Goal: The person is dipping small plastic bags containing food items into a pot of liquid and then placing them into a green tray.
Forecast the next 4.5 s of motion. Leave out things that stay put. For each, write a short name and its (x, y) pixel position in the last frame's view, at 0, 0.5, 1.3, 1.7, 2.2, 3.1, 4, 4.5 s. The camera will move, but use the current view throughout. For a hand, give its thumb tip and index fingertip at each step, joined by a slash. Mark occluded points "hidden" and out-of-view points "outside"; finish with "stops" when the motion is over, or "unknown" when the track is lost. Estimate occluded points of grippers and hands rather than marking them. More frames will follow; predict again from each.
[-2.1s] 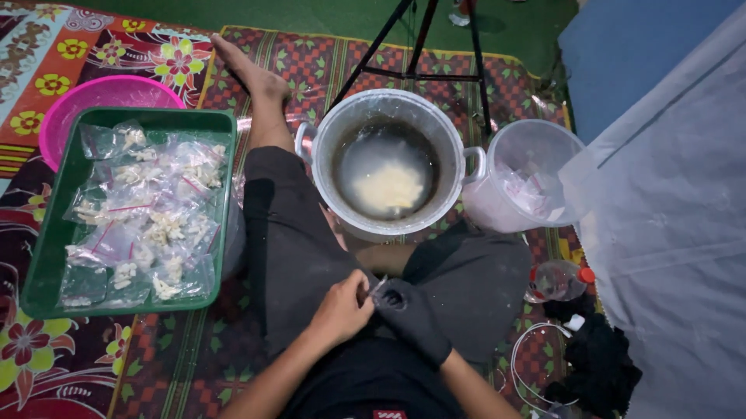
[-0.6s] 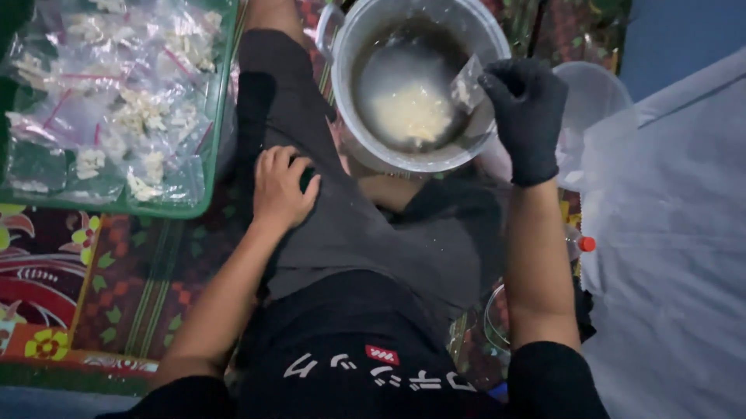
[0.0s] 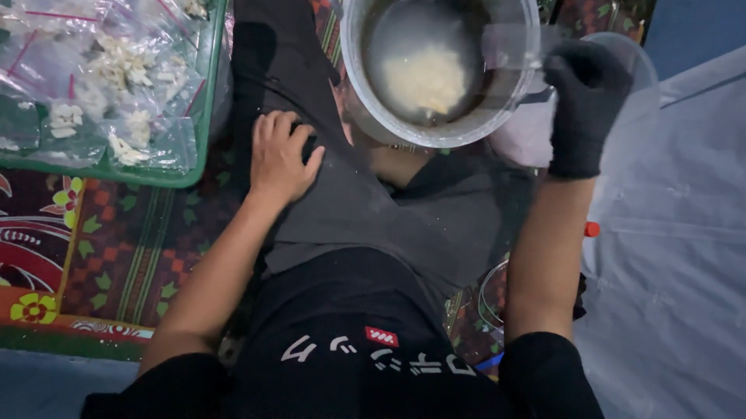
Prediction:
small plastic bag of food: (511, 47) (575, 141) hidden hidden hidden hidden hidden hidden
small plastic bag of food: hidden hidden (130, 72) (303, 136) (390, 203) (391, 196) (390, 201) (412, 191)
left hand: (319, 149)/(307, 132) (376, 223)/(377, 214) (133, 66)/(128, 55) (282, 136)/(288, 134) (390, 213)/(394, 198) (384, 222)/(378, 220) (376, 215)/(372, 211) (398, 211)/(391, 204)
right hand: (556, 67)/(561, 49) (572, 167)/(581, 160) (452, 196)/(451, 182) (390, 224)/(395, 178) (394, 210)/(397, 202) (397, 216)/(398, 212) (402, 220)/(401, 186) (427, 190)/(426, 177)

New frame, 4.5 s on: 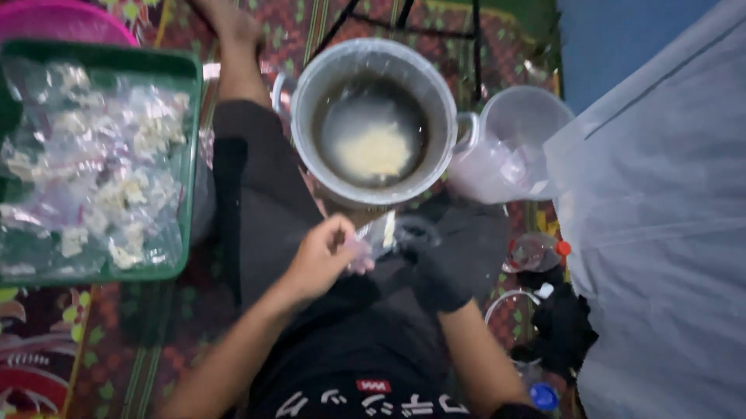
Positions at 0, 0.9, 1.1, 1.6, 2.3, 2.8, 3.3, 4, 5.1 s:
small plastic bag of food: (380, 235) (415, 127) (439, 117) (527, 176) hidden hidden hidden hidden hidden
small plastic bag of food: hidden hidden hidden hidden (160, 198) (266, 223) (361, 258) stops
left hand: (368, 253)/(360, 248) (350, 248)/(347, 242) (342, 249)/(340, 243) (209, 220)/(200, 213) (172, 214)/(182, 193) (247, 230)/(252, 219) (349, 250)/(348, 247) (358, 277)/(358, 274) (352, 264)/(350, 257)
right hand: (395, 233)/(393, 223) (444, 132)/(443, 117) (475, 132)/(475, 118) (551, 209)/(554, 196) (432, 241)/(429, 228) (364, 276)/(365, 236) (360, 269)/(361, 259) (368, 271)/(368, 264) (379, 258)/(368, 239)

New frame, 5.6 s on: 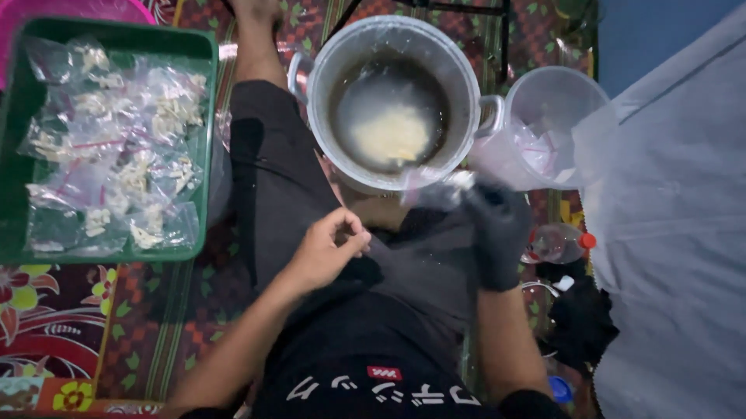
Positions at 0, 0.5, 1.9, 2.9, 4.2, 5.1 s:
small plastic bag of food: (436, 189) (436, 106) hidden hidden hidden hidden
small plastic bag of food: (179, 175) (179, 175) (191, 182) (379, 242) (379, 245) (390, 234)
left hand: (365, 238)/(359, 235) (367, 248)/(363, 245) (199, 192)/(188, 184) (361, 249)/(358, 240) (370, 252)/(366, 249) (368, 238)/(368, 229)
right hand: (464, 188)/(471, 180) (456, 98)/(464, 87) (480, 225)/(479, 215) (392, 261)/(395, 238) (379, 253)/(382, 244) (412, 238)/(416, 229)

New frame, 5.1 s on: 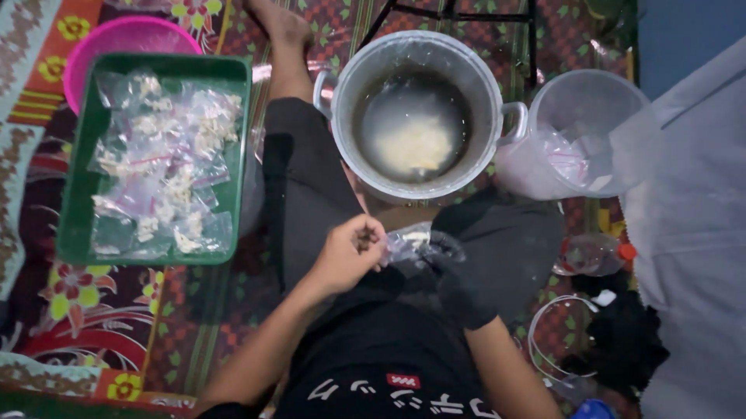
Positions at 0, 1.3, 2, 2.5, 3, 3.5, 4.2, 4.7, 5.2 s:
small plastic bag of food: (406, 244) (467, 116) (592, 175) hidden hidden hidden hidden hidden hidden
small plastic bag of food: (199, 235) (199, 235) (210, 241) (216, 245) (260, 222) (393, 260) (407, 257) (396, 263) (404, 261)
left hand: (383, 248)/(383, 239) (389, 256)/(387, 249) (245, 206)/(238, 202) (217, 254)/(219, 223) (244, 212)/(242, 206) (381, 257)/(384, 246) (400, 274)/(395, 273) (387, 269)/(384, 263) (389, 262)/(385, 259)
right hand: (430, 249)/(434, 240) (497, 121)/(500, 113) (600, 208)/(608, 200) (506, 238)/(502, 224) (414, 270)/(406, 249) (398, 263)/(398, 256) (407, 265)/(405, 259) (402, 274)/(401, 265) (411, 262)/(413, 240)

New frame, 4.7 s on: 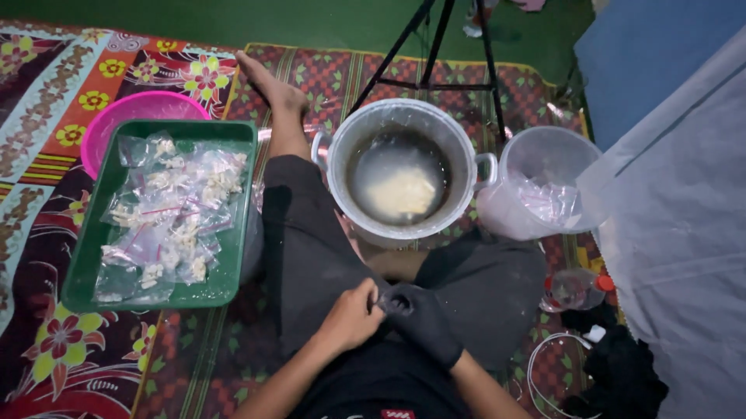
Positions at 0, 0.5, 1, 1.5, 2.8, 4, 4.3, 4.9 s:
small plastic bag of food: (382, 303) (389, 301) (433, 250) (433, 180) (571, 179) hidden hidden hidden
small plastic bag of food: hidden hidden hidden hidden hidden (205, 208) (292, 251) (390, 300)
left hand: (374, 309)/(371, 304) (375, 301)/(371, 297) (378, 296)/(372, 294) (381, 305)/(378, 302) (365, 293)/(361, 291) (199, 219)/(201, 217) (301, 259)/(299, 259) (387, 302)/(384, 308)
right hand: (388, 311)/(387, 303) (396, 301)/(398, 281) (455, 238)/(466, 235) (441, 173)/(448, 163) (578, 209)/(580, 202) (437, 291)/(431, 281) (400, 312)/(390, 298) (398, 304)/(397, 299)

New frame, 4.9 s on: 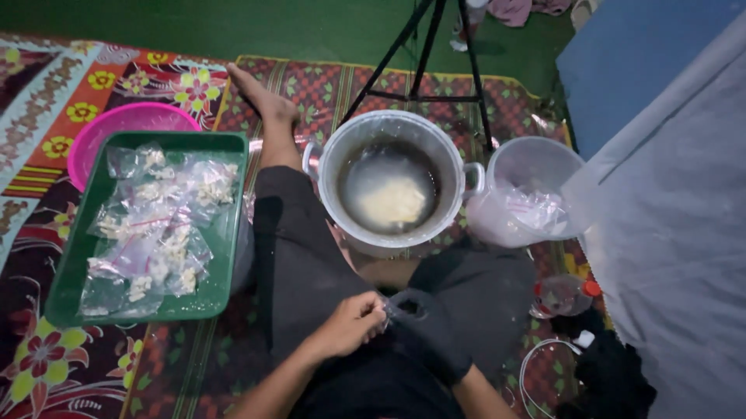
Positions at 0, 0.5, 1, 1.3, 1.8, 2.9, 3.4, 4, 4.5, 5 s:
small plastic bag of food: (384, 312) (383, 308) (383, 294) (376, 290) (400, 249) hidden hidden hidden hidden hidden
left hand: (381, 314)/(377, 320) (380, 320)/(379, 310) (368, 294)/(367, 290) (357, 290)/(354, 283) (347, 281)/(347, 273) (350, 267)/(349, 260) (353, 262)/(354, 258) (329, 255)/(342, 250) (337, 255)/(347, 252) (333, 260)/(340, 264)
right hand: (392, 316)/(390, 311) (394, 329)/(392, 319) (403, 322)/(400, 292) (394, 318)/(387, 295) (431, 264)/(427, 248) (558, 195)/(557, 204) (490, 237)/(490, 228) (409, 267)/(413, 272) (408, 251)/(413, 241) (393, 252)/(402, 260)

